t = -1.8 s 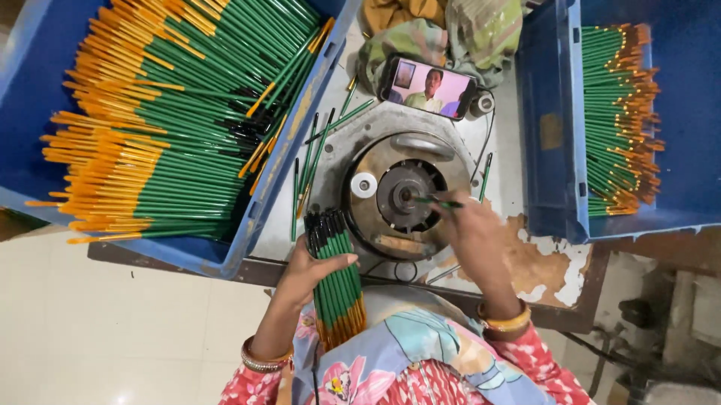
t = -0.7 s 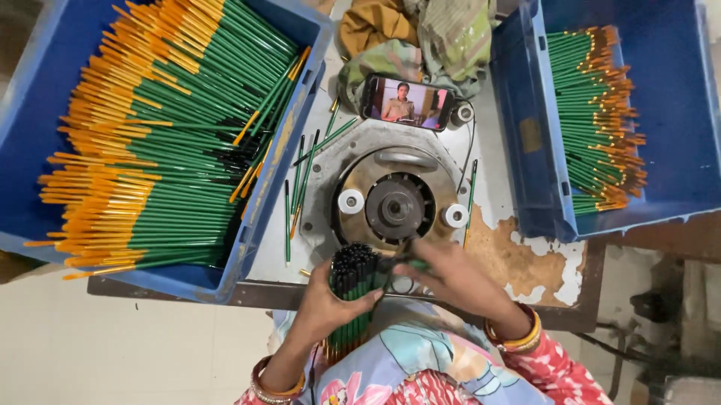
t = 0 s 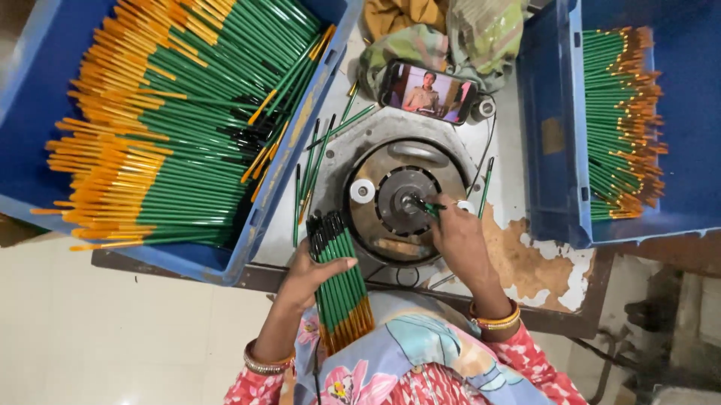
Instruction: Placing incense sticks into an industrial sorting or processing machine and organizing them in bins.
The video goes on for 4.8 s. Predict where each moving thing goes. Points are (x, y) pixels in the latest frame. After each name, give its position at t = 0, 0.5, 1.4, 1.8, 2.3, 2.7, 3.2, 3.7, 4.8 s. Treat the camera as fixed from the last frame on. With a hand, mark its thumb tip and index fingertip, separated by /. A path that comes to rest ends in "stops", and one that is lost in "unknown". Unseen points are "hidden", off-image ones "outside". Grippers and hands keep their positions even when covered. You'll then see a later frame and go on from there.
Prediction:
small bunch of green paintbrushes: (429, 207) (429, 206) (428, 204) (422, 207) (461, 242) (433, 213) (429, 212) (454, 237) (424, 215)
left hand: (350, 262)/(343, 241) (353, 270)/(340, 246) (349, 259)/(345, 241) (350, 261)/(342, 241) (374, 277)/(362, 247) (357, 256)/(349, 240) (355, 262)/(348, 244) (372, 273)/(362, 241) (359, 259)/(348, 235)
right hand: (429, 216)/(431, 200) (425, 221)/(425, 202) (429, 220)/(432, 200) (424, 218)/(431, 197) (443, 243)/(443, 228) (433, 223)/(432, 201) (428, 221)/(434, 199) (438, 242)/(441, 231) (427, 227)/(421, 204)

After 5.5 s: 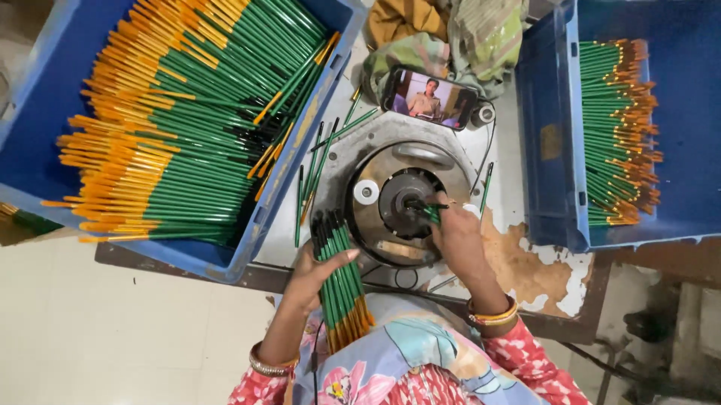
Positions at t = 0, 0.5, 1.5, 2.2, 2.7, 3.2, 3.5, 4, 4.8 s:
small bunch of green paintbrushes: (429, 210) (428, 213) (429, 217) (456, 217) (509, 236) (430, 212) (427, 209) (496, 212) (429, 213)
right hand: (438, 223)/(438, 204) (426, 221)/(432, 197) (434, 224)/(432, 198) (432, 218)/(438, 202) (472, 216)/(485, 210) (427, 225)/(433, 197) (427, 217)/(432, 192) (460, 221)/(467, 211) (425, 222)/(431, 197)

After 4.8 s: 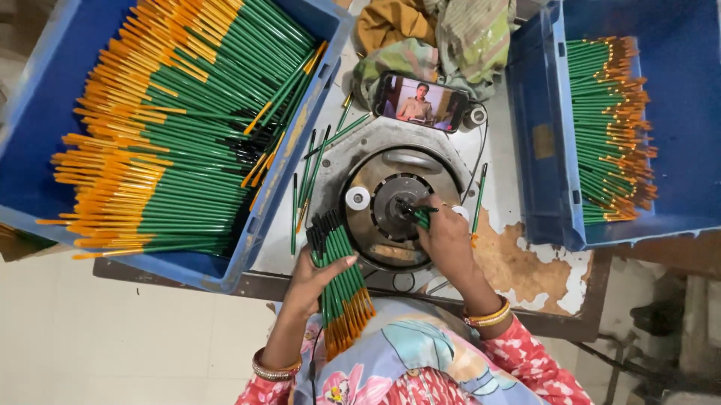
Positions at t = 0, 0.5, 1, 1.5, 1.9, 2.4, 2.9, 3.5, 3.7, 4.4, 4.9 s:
small bunch of green paintbrushes: (422, 216) (406, 257) (428, 220) (419, 217) (401, 265) (426, 217) (423, 218) (493, 215) (442, 220) (430, 211) (443, 229)
left hand: (349, 258)/(346, 248) (371, 276)/(361, 245) (346, 258)/(341, 243) (348, 263)/(341, 251) (368, 279)/(360, 247) (344, 257)/(339, 241) (348, 261)/(343, 246) (348, 263)/(340, 251) (339, 260)/(337, 251) (352, 261)/(341, 245) (369, 274)/(367, 245)
right hand: (419, 224)/(424, 200) (400, 259)/(408, 245) (428, 227)/(424, 200) (421, 227)/(423, 201) (396, 273)/(398, 249) (426, 226)/(425, 201) (419, 229)/(420, 205) (450, 224)/(459, 218) (435, 224)/(444, 211) (427, 219)/(434, 199) (414, 218)/(428, 232)

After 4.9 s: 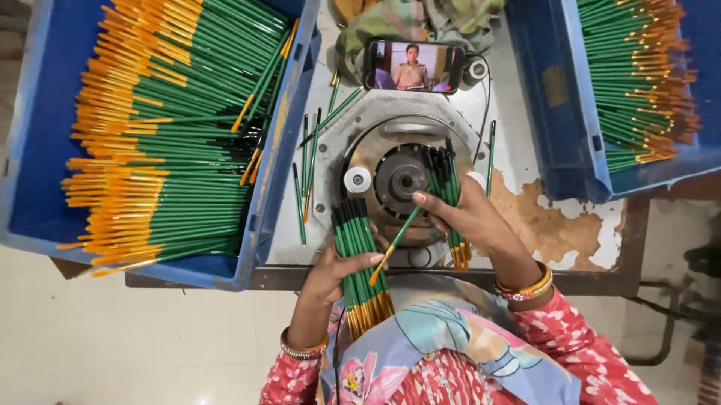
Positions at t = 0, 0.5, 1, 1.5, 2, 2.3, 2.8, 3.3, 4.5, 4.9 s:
large bundle of green paintbrushes: (360, 268) (365, 269) (350, 269) (345, 262) (346, 267) (331, 261) (337, 266) (343, 263) (340, 267) (359, 255)
small bunch of green paintbrushes: (448, 206) (442, 207) (685, 116) (655, 121) hidden hidden hidden hidden hidden hidden
small bunch of green paintbrushes: hidden hidden hidden hidden (420, 223) (467, 186) (425, 185) (459, 191) (423, 182) (397, 240)
left hand: (376, 258)/(373, 229) (387, 268)/(376, 228) (351, 238)/(351, 225) (359, 248)/(353, 234) (373, 260)/(362, 236) (331, 236)/(332, 222) (346, 242)/(341, 229) (362, 250)/(353, 231) (351, 248)/(347, 238) (377, 261)/(356, 226)
right hand: (417, 198)/(433, 211) (416, 194)/(416, 193) (635, 116)/(664, 92) (653, 125)/(644, 114) (431, 214)/(429, 211) (483, 178)/(483, 179) (421, 191)/(424, 186) (424, 196)/(420, 189) (418, 188)/(420, 177) (397, 244)/(401, 225)

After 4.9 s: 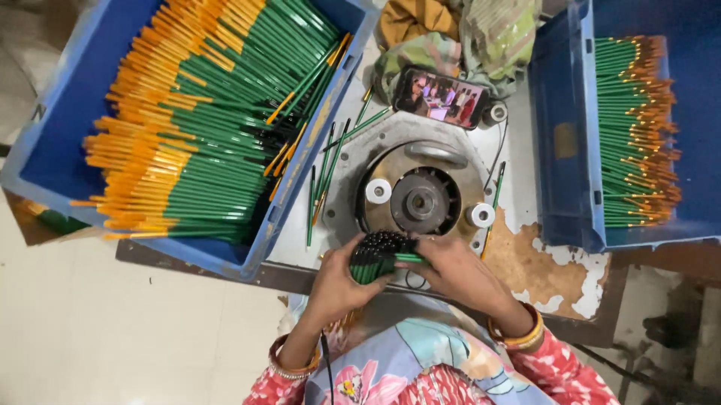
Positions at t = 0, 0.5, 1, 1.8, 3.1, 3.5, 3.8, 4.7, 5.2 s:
large bundle of green paintbrushes: (366, 270) (342, 282) (347, 276) (344, 281) stops
small bunch of green paintbrushes: (410, 258) (435, 215) (433, 210) (485, 228) (520, 219) (436, 222) (434, 218) (437, 216) (431, 216)
left hand: (383, 278)/(366, 240) (353, 255)/(351, 240) (358, 258)/(356, 249) (352, 256)/(350, 244) (356, 257)/(350, 242) (352, 263)/(348, 254) (357, 260)/(353, 250) (359, 263)/(356, 256) (358, 260)/(356, 250)
right hand: (410, 262)/(415, 244) (442, 221)/(440, 200) (431, 218)/(432, 200) (473, 225)/(474, 211) (491, 222)/(493, 214) (436, 234)/(434, 211) (431, 223)/(437, 208) (445, 228)/(447, 208) (428, 223)/(435, 202)

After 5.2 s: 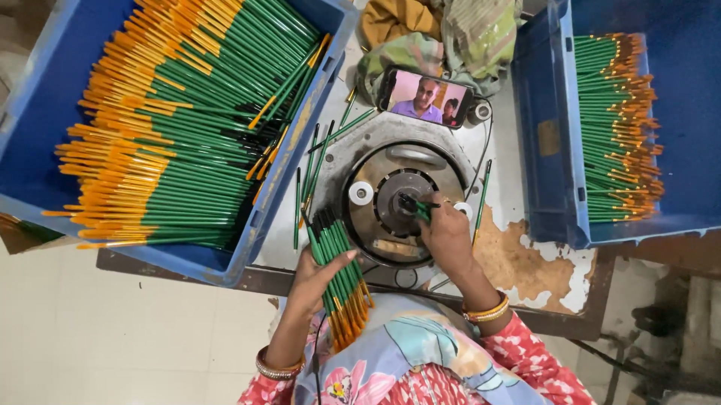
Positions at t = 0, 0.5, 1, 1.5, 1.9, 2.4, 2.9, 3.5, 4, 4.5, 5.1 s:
small bunch of green paintbrushes: (422, 210) (414, 254) (425, 218) (425, 208) (415, 253) (427, 217) (424, 209) (507, 209) (428, 214) (443, 221) (483, 218)
left hand: (350, 255)/(348, 245) (374, 279)/(369, 249) (355, 260)/(350, 247) (349, 261)/(346, 254) (371, 280)/(365, 252) (352, 256)/(348, 241) (347, 260)/(346, 250) (350, 257)/(346, 243) (349, 255)/(343, 251) (356, 270)/(351, 251) (347, 259)/(341, 241)
right hand: (420, 217)/(426, 196) (412, 253)/(415, 240) (430, 222)/(429, 201) (423, 217)/(426, 197) (414, 262)/(413, 242) (429, 226)/(429, 200) (426, 221)/(429, 198) (475, 208)/(484, 202) (427, 226)/(426, 202) (425, 219)/(432, 204) (457, 212)/(469, 202)

